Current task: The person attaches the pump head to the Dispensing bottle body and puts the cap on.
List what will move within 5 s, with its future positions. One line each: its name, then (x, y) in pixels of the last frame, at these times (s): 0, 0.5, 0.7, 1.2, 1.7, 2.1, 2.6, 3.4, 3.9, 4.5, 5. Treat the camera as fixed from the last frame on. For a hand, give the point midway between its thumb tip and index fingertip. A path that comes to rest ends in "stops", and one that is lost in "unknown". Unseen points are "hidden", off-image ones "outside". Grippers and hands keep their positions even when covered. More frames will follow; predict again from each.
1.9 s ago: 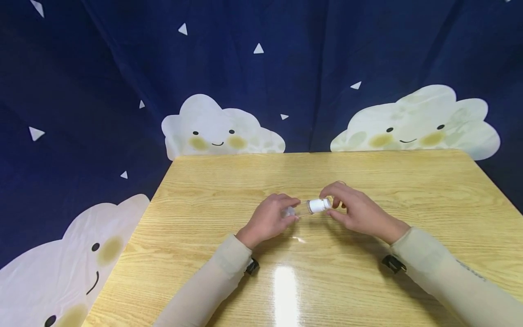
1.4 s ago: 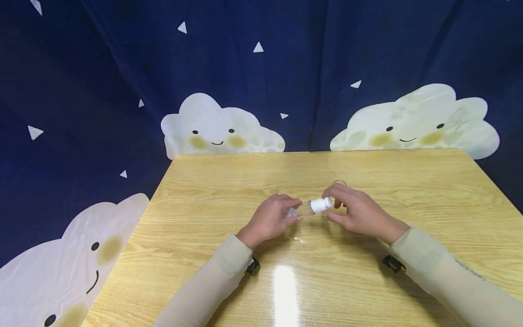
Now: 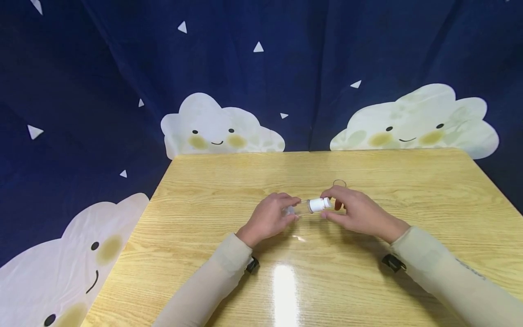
right hand: (324, 208) (331, 201) (336, 197) (342, 191) (346, 187) (345, 188) (343, 184) (340, 187) (340, 188) (346, 184) (347, 177)

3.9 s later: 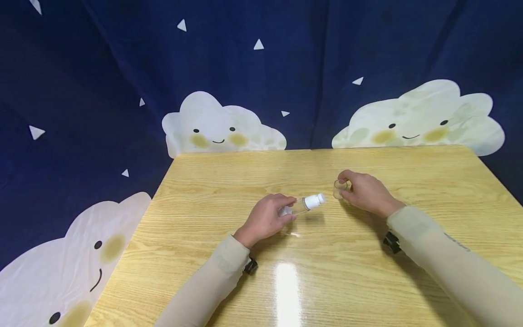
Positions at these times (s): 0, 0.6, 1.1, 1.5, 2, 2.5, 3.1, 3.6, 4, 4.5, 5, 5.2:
clear plastic cap: (340, 189) (346, 187) (350, 181) (350, 179) (352, 180) (351, 180) (349, 181) (350, 183) (352, 183) (348, 184) (342, 187) (339, 187)
right hand: (342, 186) (348, 182) (349, 175) (349, 174) (349, 175) (348, 176) (347, 179) (351, 179) (353, 181) (348, 183) (342, 186) (342, 186)

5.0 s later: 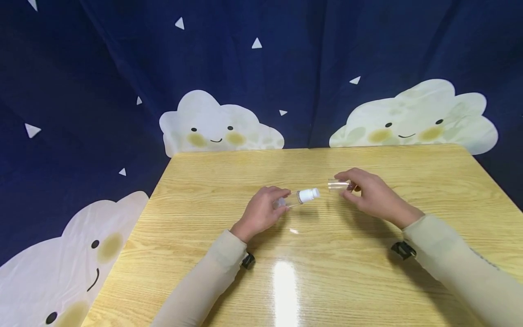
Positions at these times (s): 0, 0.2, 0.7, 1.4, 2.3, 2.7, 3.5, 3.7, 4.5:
clear plastic cap: (340, 185) (337, 185) (335, 185) (326, 191) (319, 194) (318, 195) (316, 197) (317, 196) (312, 196)
right hand: (339, 185) (339, 184) (340, 183) (333, 188) (323, 193) (322, 196) (321, 197) (322, 196) (316, 194)

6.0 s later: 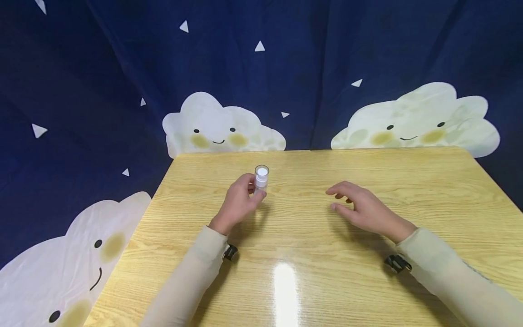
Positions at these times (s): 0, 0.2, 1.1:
clear dispensing bottle body: (260, 192) (252, 186) (239, 187)
white pump head: (261, 176) (252, 171) (235, 173)
clear plastic cap: (261, 174) (252, 168) (233, 170)
left hand: (265, 187) (256, 180) (242, 181)

